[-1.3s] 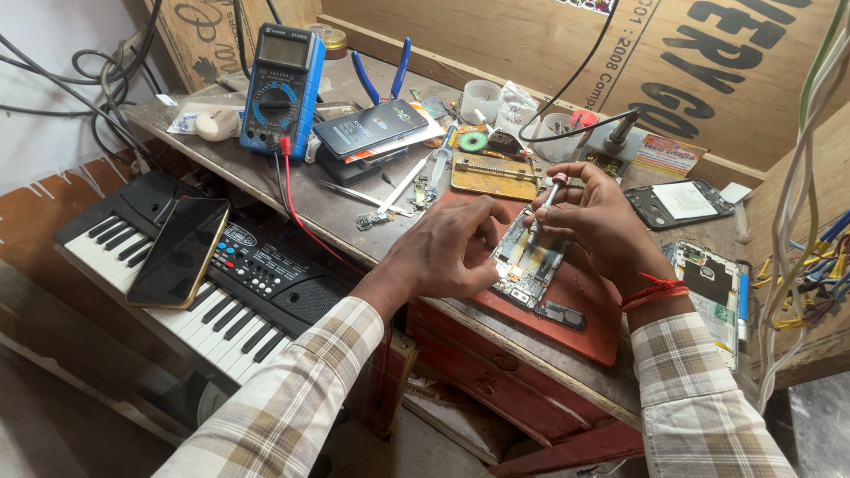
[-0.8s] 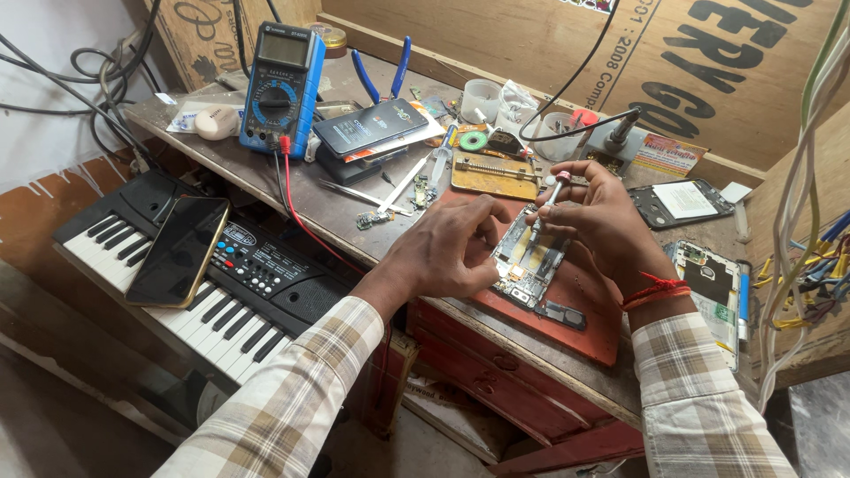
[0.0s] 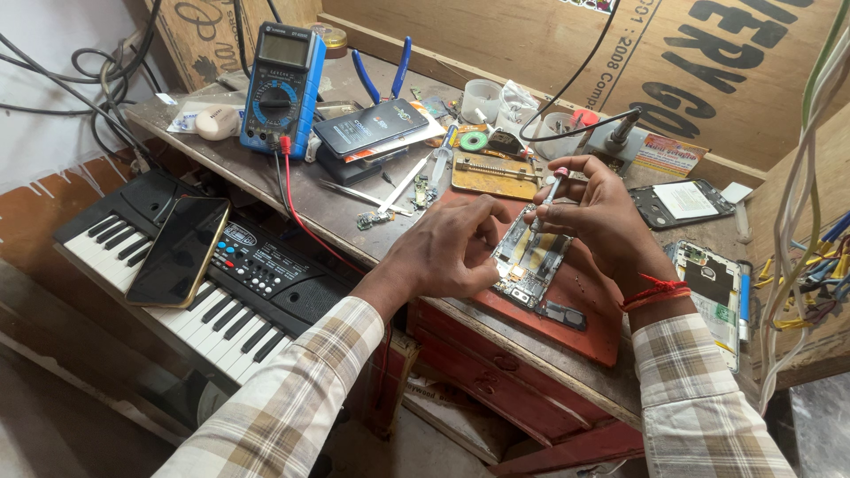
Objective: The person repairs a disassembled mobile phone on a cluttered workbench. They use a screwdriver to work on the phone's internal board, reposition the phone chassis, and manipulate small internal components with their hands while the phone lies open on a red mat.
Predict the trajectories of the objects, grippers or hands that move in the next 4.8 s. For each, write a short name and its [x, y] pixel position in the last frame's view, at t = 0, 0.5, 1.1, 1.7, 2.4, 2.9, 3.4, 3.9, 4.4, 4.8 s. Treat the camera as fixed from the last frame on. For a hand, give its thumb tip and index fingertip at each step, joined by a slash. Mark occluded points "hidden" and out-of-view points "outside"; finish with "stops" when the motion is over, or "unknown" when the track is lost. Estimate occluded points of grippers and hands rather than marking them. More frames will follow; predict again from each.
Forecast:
silver precision screwdriver with pink cap: [542, 214] [535, 212] [544, 220] [542, 214] [535, 212] [534, 210] [534, 215] [538, 211] [525, 220] [523, 220]
right hand: [544, 210]/[551, 167] [531, 211]/[544, 156] [561, 201]/[567, 174] [555, 189]/[562, 157] [545, 195]/[543, 153] [535, 209]/[533, 151] [525, 217]/[524, 158] [535, 202]/[541, 153] [520, 224]/[515, 166] [518, 223]/[513, 168]

